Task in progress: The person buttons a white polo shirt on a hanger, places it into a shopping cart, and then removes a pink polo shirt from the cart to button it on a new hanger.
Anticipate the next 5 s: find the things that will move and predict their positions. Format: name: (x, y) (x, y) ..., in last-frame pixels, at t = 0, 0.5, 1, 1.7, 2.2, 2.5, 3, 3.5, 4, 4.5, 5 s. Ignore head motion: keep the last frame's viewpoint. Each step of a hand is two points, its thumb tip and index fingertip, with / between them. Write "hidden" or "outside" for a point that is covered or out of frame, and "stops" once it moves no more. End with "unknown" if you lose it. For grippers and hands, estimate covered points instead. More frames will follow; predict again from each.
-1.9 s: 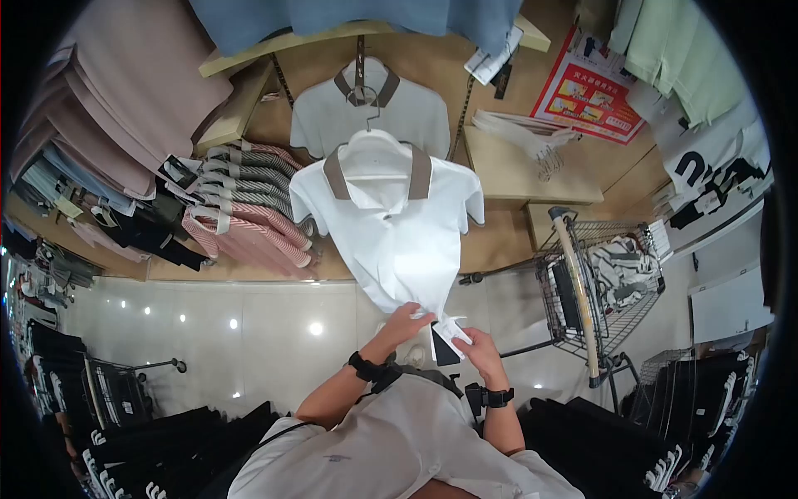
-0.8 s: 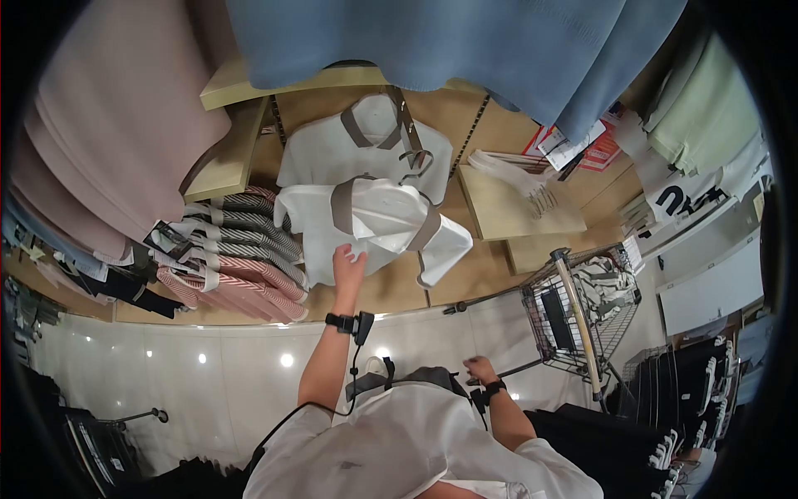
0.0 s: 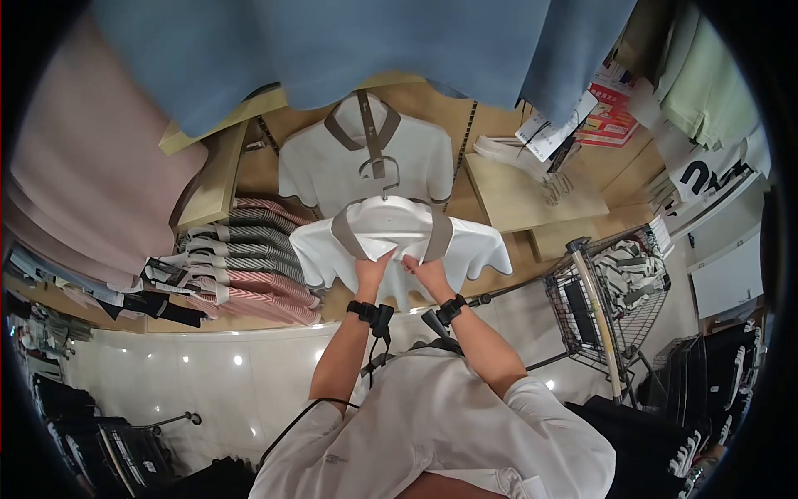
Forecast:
white polo shirt with brown collar on a hanger: (399, 252) (405, 251) (402, 251) (408, 248) (407, 246) (405, 248) (401, 249) (410, 245) (411, 245) (409, 245) (415, 242)
left hand: (394, 249)/(381, 242) (394, 259)/(387, 254) (403, 273)/(395, 262) (419, 272)/(413, 271) (418, 270)/(413, 269) (410, 274)/(409, 276) (402, 262)/(384, 267) (406, 261)/(400, 258) (419, 262)/(413, 257) (419, 259)/(411, 254) (424, 259)/(422, 259)
right hand: (406, 256)/(406, 256) (414, 260)/(418, 256) (414, 271)/(417, 270) (425, 269)/(424, 268) (424, 265)/(429, 272) (443, 256)/(442, 254) (434, 264)/(431, 264) (432, 265)/(428, 267) (432, 259)/(430, 261) (432, 262)/(432, 265) (432, 262)/(434, 267)

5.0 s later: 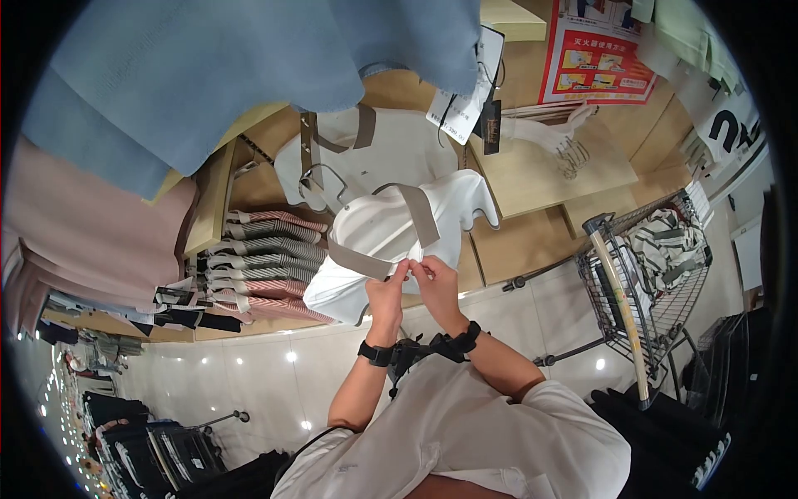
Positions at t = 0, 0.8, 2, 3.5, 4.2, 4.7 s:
white polo shirt with brown collar on a hanger: (394, 243) (391, 248) (402, 235) (392, 248) (384, 265) (379, 204)
left hand: (405, 260)/(404, 260) (402, 265)/(401, 270) (399, 256)/(393, 253) (393, 271)/(386, 264) (355, 294)/(347, 278) (304, 305)/(301, 296)
right hand: (413, 263)/(417, 267) (426, 256)/(428, 250) (410, 256)/(413, 249) (422, 246)/(424, 240) (373, 220)/(369, 204) (361, 136)/(375, 120)

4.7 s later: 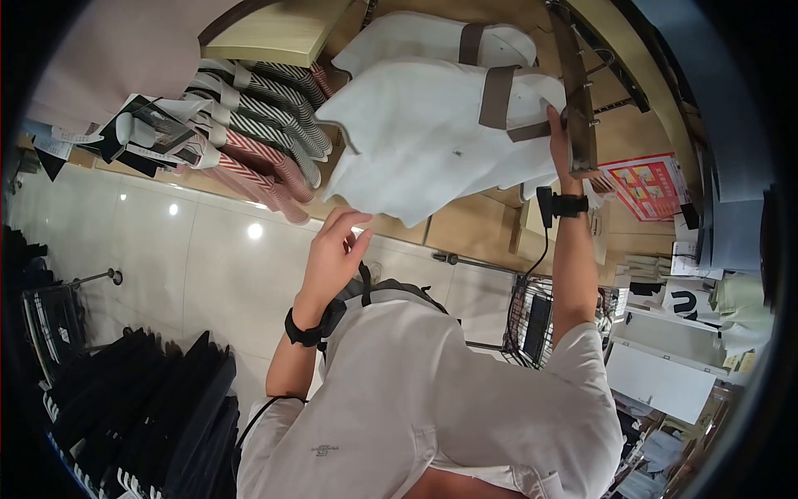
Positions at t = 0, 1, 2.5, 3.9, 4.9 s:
white polo shirt with brown collar on a hanger: (436, 137) (439, 108) stops
left hand: (368, 234)/(369, 219) (340, 266)/(339, 262) (537, 391)/(539, 385) (574, 376)/(570, 370) (569, 376)/(566, 368)
right hand: (546, 108)/(557, 105) (539, 166)/(561, 150) (547, 391)/(569, 392) (541, 338)/(546, 327) (575, 335)/(579, 333)

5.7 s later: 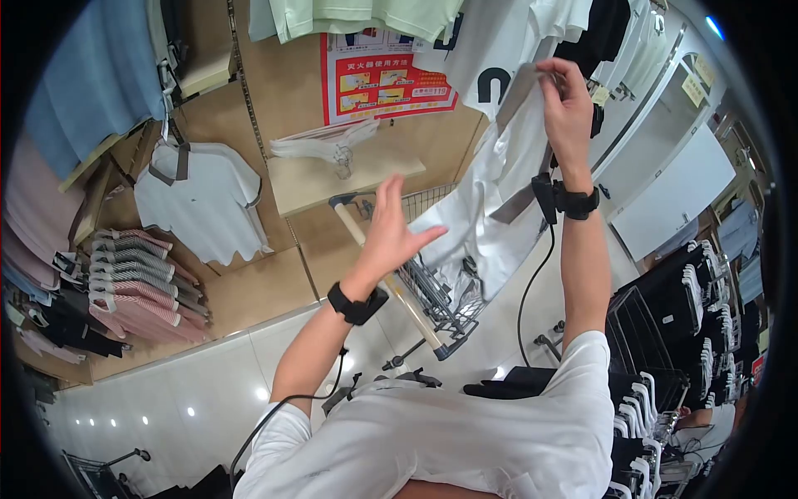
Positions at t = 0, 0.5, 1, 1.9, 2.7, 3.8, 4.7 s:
white polo shirt with brown collar: (493, 206) (412, 135) (125, 282) (112, 339) (202, 306) (212, 246) (200, 258)
left hand: (442, 230)/(403, 177) outside unknown
right hand: (546, 75)/(543, 65) (661, 98)/outside (271, 332)/(219, 216) (132, 335)/(133, 326) (200, 253)/(195, 243) (285, 188)/(288, 182) (341, 141)/(338, 137)

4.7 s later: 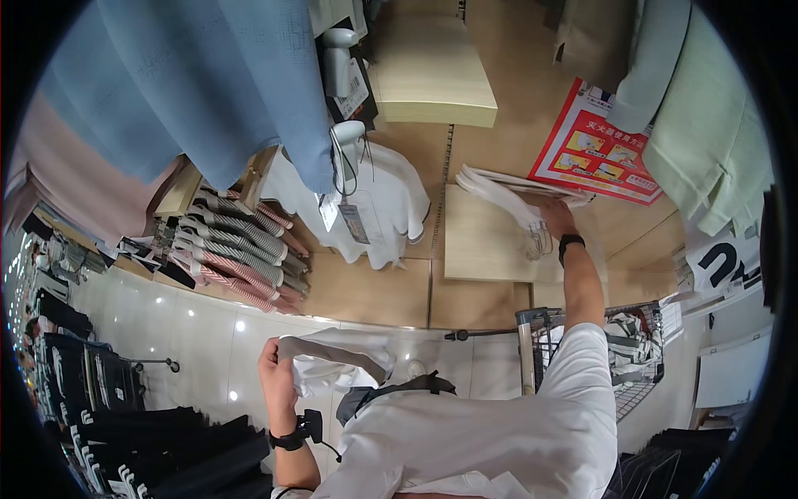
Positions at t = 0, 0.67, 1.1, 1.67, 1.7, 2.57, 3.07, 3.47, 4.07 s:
white polo shirt with brown collar: (339, 359) (303, 326) (249, 301) (222, 294) (218, 292) (236, 314) (248, 320) stops
white clothes hanger: (524, 210) (447, 293) (325, 320) (313, 318) (313, 319) (252, 315) (231, 294) (236, 302) (226, 301)
left hand: (290, 346)/(293, 342) (269, 298)/(264, 281) (254, 288)/(247, 264) (266, 322)/(256, 295) (262, 319)/(251, 294) (229, 317)/(223, 299) (211, 305)/(208, 292) (212, 302)/(210, 288) (216, 298)/(219, 290)
right hand: (547, 214)/(544, 206) (478, 313)/(459, 294) (333, 337)/(334, 319) (310, 326)/(319, 323) (309, 327)/(319, 324) (305, 317)/(312, 299) (335, 314)/(342, 311) (344, 324)/(350, 316) (326, 321)/(317, 301)

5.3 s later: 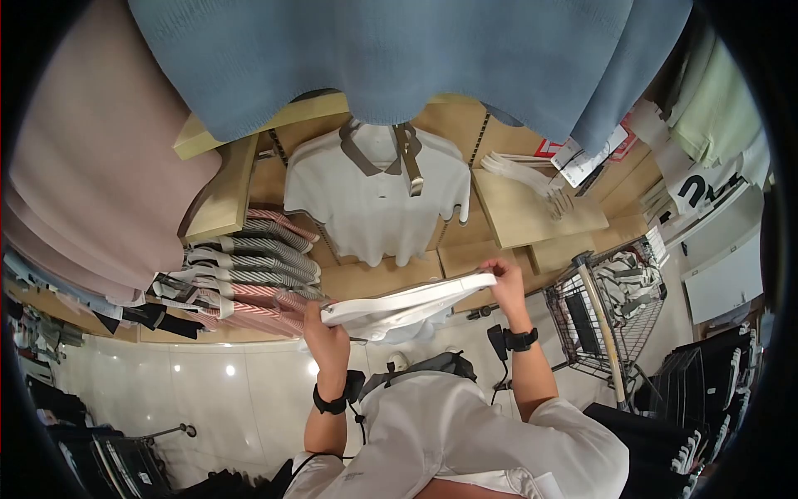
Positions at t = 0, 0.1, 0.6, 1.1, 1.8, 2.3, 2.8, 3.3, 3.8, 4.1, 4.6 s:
white polo shirt with brown collar: (399, 317) (398, 316) (409, 313) (419, 314) (396, 318) (378, 321) (406, 307) (406, 296) (383, 270) (387, 268) (398, 277)
white clothes hanger: (352, 311) (354, 311) (372, 312) (386, 315) (399, 293) (408, 307) (421, 252) (411, 247) (401, 228) (404, 231) (411, 236)
left hand: (332, 325)/(332, 305) (333, 324)/(332, 304) (352, 329)/(348, 309) (370, 330)/(371, 309) (368, 311)/(371, 291) (381, 309)/(386, 288) (367, 290)/(359, 263) (346, 286)/(337, 265) (370, 257)/(354, 233) (369, 264)/(341, 245) (387, 297)/(384, 298)
right hand: (483, 269)/(482, 266) (483, 270)/(482, 268) (491, 258)/(490, 262) (501, 254)/(501, 254) (437, 312)/(433, 295) (443, 315)/(445, 286) (448, 267)/(463, 245) (435, 262)/(447, 236) (439, 277)/(466, 260) (410, 278)/(418, 278) (421, 299)/(418, 302)

